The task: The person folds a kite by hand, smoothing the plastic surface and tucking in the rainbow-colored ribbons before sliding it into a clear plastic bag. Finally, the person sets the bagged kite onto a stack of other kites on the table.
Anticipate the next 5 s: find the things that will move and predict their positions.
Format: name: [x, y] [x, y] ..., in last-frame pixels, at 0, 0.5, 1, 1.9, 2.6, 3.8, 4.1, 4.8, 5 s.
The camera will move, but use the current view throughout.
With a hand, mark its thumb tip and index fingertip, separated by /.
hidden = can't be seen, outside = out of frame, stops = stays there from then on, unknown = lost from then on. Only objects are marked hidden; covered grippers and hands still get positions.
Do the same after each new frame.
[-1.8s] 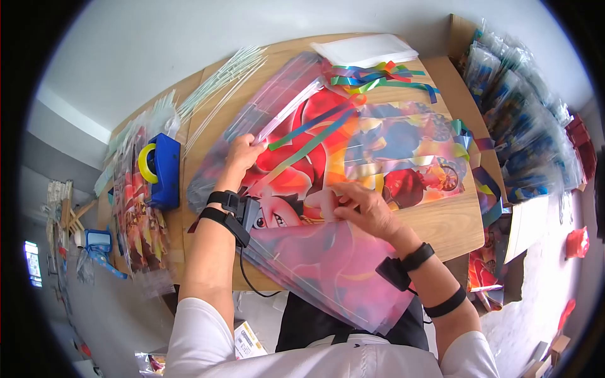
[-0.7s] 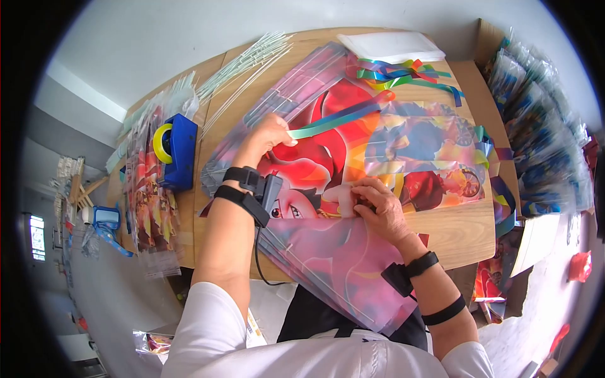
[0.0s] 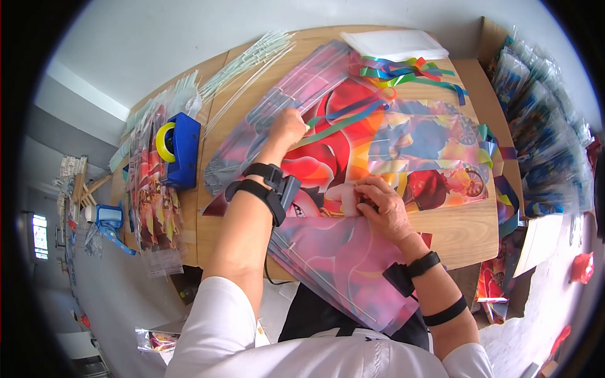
red cartoon kite with rainbow ribbons: [335, 175] [333, 176] [333, 173] [333, 175] [334, 174] [350, 168] [367, 186] [363, 179] [361, 179]
left hand: [307, 128]/[300, 125] [279, 154]/[269, 144] [278, 155]/[273, 149] [280, 150]/[271, 148] [279, 146]/[272, 146] [273, 160]/[271, 152] [283, 183]/[285, 184] [289, 185]/[288, 185] [290, 186]/[289, 186]
right hand: [364, 206]/[360, 191] [364, 207]/[361, 191] [364, 207]/[361, 191] [364, 207]/[361, 191] [368, 208]/[362, 190] [426, 174]/[409, 168] [444, 166]/[414, 163] [406, 197]/[422, 161] [402, 201]/[413, 167]

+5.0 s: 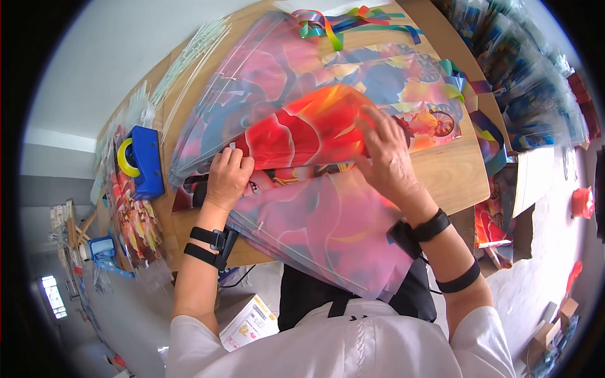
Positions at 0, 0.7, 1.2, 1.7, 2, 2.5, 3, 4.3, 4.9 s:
red cartoon kite with rainbow ribbons: [312, 140] [297, 144] [302, 144] [304, 145] [310, 148] [310, 154] [296, 161] [271, 166] [284, 164]
left hand: [245, 165]/[243, 166] [203, 176]/[194, 153] [285, 120]/[260, 93] [289, 126]/[278, 106] [293, 138]/[290, 125] [296, 160]/[299, 131] [301, 162]/[298, 133] [228, 181]/[217, 162] [210, 186]/[185, 176]
right hand: [364, 154]/[365, 114] [339, 183]/[330, 149] [339, 181]/[329, 149] [339, 181]/[329, 149] [339, 184]/[331, 149] [342, 183]/[339, 147] [326, 163]/[304, 137] [332, 158]/[310, 140] [323, 181]/[311, 141]

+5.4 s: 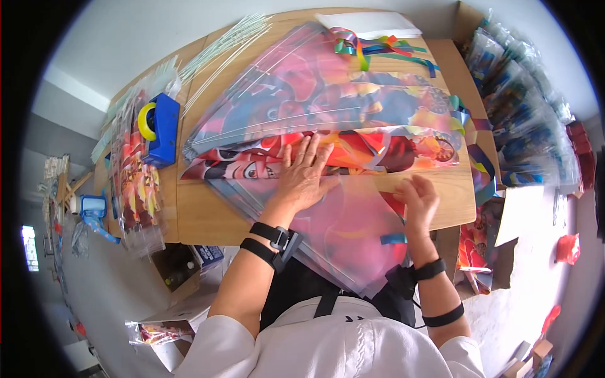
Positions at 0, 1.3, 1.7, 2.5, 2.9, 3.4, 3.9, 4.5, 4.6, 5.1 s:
red cartoon kite with rainbow ribbons: [333, 154] [312, 156] [306, 157] [295, 155] [296, 156] [296, 155] [288, 159] [307, 158] [315, 158] [274, 177]
left hand: [335, 179]/[329, 143] [338, 184]/[328, 145] [340, 182]/[329, 144] [339, 183]/[321, 140] [331, 168]/[322, 165] [365, 188]/[352, 149] [358, 195]/[339, 156] [327, 185]/[316, 169] [326, 194]/[320, 181] [264, 227]/[264, 213]
right hand: [400, 181]/[407, 172] [387, 161]/[381, 135] [391, 152]/[392, 126] [356, 178]/[342, 154] [356, 183]/[344, 156] [356, 182]/[348, 159] [335, 141]/[330, 130] [340, 177]/[343, 168] [334, 186]/[336, 179] [352, 136]/[354, 140]

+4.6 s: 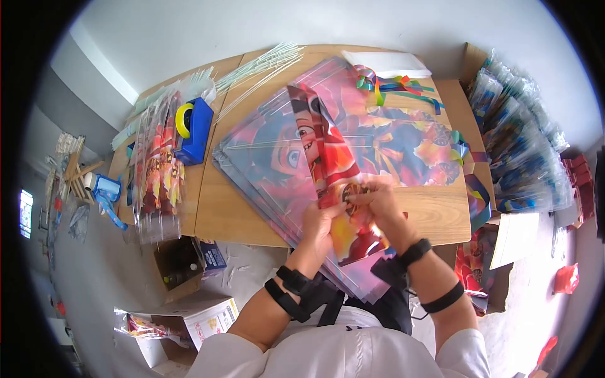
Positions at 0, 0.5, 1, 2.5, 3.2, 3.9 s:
red cartoon kite with rainbow ribbons: [336, 172] [297, 185] [292, 167] [286, 168] [269, 223] [264, 263]
clear plastic bag: hidden hidden hidden [319, 90] [349, 168] [392, 153]
left hand: [342, 201]/[338, 191] [283, 227]/[285, 216] [278, 212]/[278, 204] [273, 214]/[274, 204] [249, 270]/[251, 260] [233, 310]/[237, 296]
right hand: [348, 197]/[350, 192] [366, 158]/[367, 162] [365, 59]/[374, 65] [338, 131]/[337, 126] [368, 197]/[379, 186] [447, 165]/[445, 166]

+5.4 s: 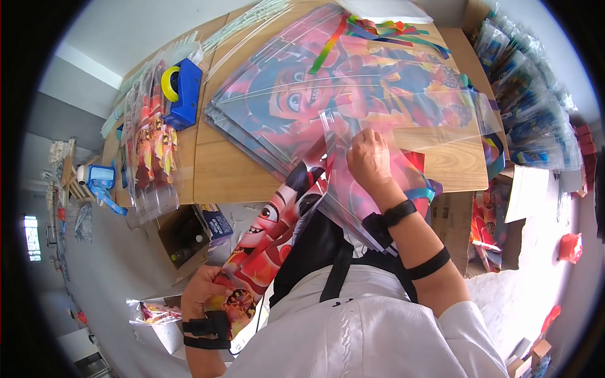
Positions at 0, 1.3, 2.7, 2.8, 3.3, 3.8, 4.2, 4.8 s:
red cartoon kite with rainbow ribbons: [268, 236] [287, 232] [315, 226] [316, 225] [297, 220] [258, 246] [263, 245] [280, 244]
clear plastic bag: [406, 132] [425, 143] [446, 166] [446, 167] [436, 161] [395, 160] [401, 153] [392, 132]
left hand: [230, 295]/[237, 276] [233, 281]/[242, 268] [248, 264]/[254, 254] [248, 264]/[254, 254] [234, 273]/[242, 257] [209, 297]/[218, 284] [211, 289]/[221, 275] [237, 286]/[248, 265]
right hand: [353, 150]/[357, 144] [365, 165]/[361, 161] [407, 176]/[410, 174] [401, 181]/[406, 179] [385, 164]/[387, 163] [336, 179]/[343, 164] [442, 147]/[446, 147] [367, 155]/[380, 137]

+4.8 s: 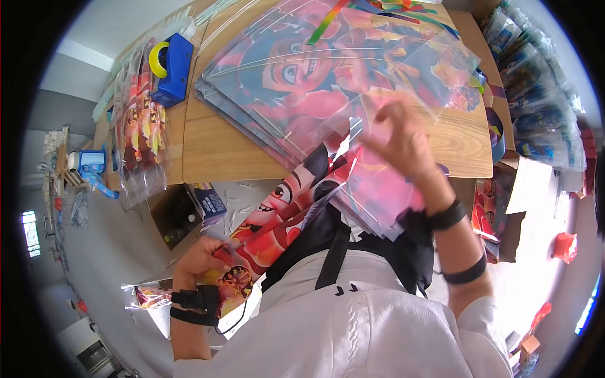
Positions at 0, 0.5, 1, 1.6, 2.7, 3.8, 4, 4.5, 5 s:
red cartoon kite with rainbow ribbons: [272, 225] [289, 209] [321, 188] [275, 209] [319, 189] [347, 176] [363, 152] [376, 105] [374, 114]
clear plastic bag: [397, 109] [411, 100] [443, 114] [414, 127] [403, 115] [433, 96] [425, 95] [399, 43] [388, 60]
left hand: [228, 270]/[239, 248] [245, 261]/[253, 244] [267, 229]/[272, 216] [224, 259]/[231, 244] [271, 233]/[282, 218] [298, 218]/[308, 204] [313, 208]/[323, 191] [358, 149]/[361, 137] [361, 144]/[362, 129]
right hand: [368, 132]/[383, 114] [367, 159]/[367, 147] [390, 154]/[393, 149] [318, 192]/[321, 184] [399, 123]/[410, 94] [366, 155]/[368, 147] [352, 164]/[354, 151] [388, 142]/[396, 125] [395, 133]/[392, 142]

